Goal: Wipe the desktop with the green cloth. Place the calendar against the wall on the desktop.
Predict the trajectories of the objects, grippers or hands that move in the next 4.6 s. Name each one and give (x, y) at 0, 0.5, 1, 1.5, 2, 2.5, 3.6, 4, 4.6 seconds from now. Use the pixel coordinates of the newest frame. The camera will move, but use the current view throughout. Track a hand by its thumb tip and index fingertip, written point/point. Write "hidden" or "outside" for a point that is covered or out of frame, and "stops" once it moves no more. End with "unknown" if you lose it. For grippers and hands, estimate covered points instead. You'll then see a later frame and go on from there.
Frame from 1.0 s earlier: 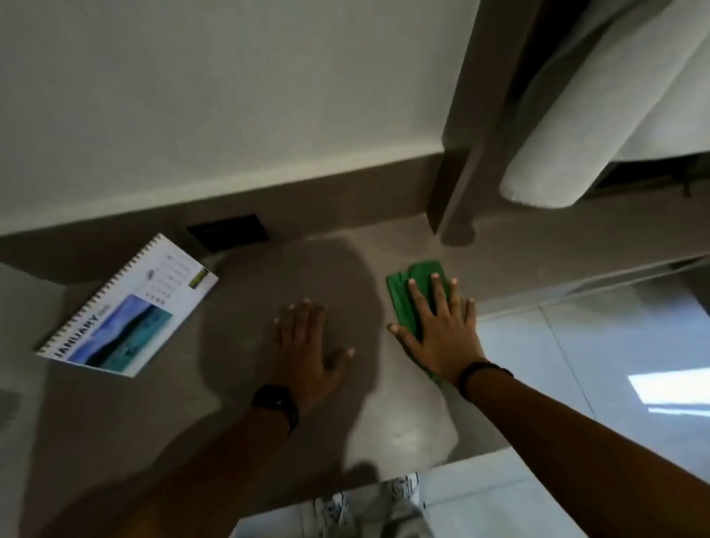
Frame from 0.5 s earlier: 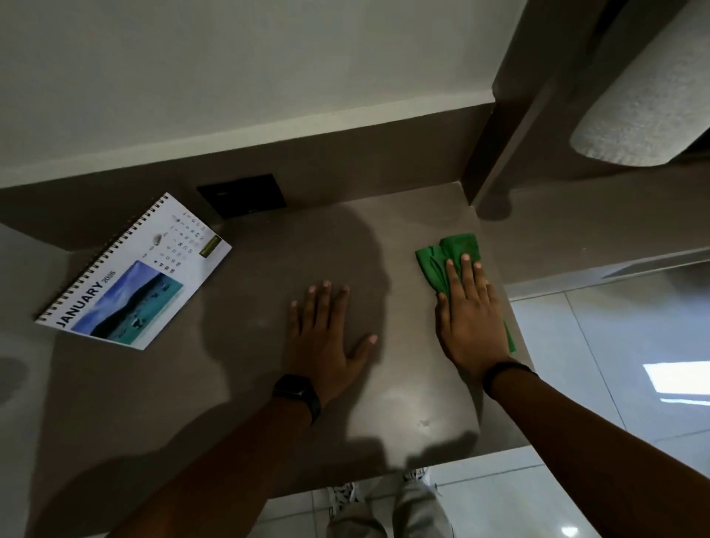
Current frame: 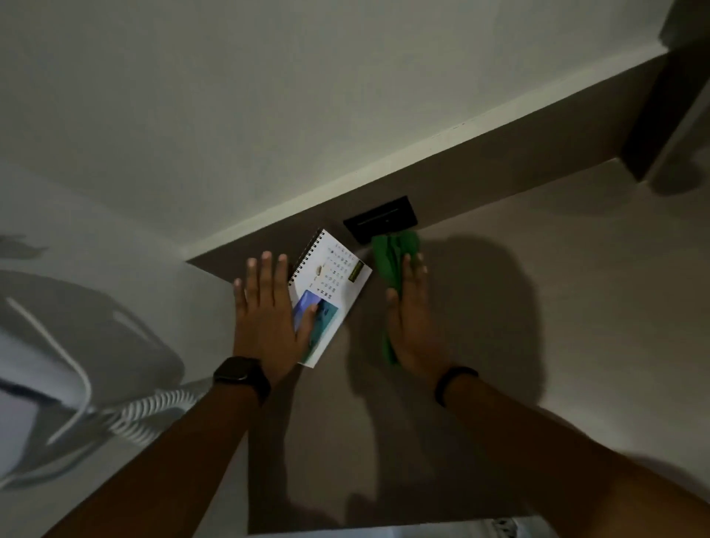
green cloth: (397, 283) (336, 283) (349, 275) (327, 294) (351, 287) (408, 317) (606, 237) stops
spiral-bound desk calendar: (316, 300) (320, 300) (319, 296) (318, 298) (314, 297) (339, 292) (298, 312) (304, 306) (310, 288)
left hand: (313, 302)/(278, 259) (308, 309)/(283, 266) (312, 310)/(285, 265) (316, 314)/(293, 267) (310, 310)/(285, 266) (342, 303)/(306, 258) (459, 297)/(399, 282) (302, 371)/(284, 368) (267, 323)/(280, 309)
right hand: (391, 289)/(408, 258) (329, 317)/(329, 271) (331, 301)/(346, 250) (318, 325)/(325, 274) (342, 310)/(347, 259) (406, 315)/(410, 273) (489, 258)/(492, 226) (364, 279)/(347, 256) (377, 310)/(375, 264)

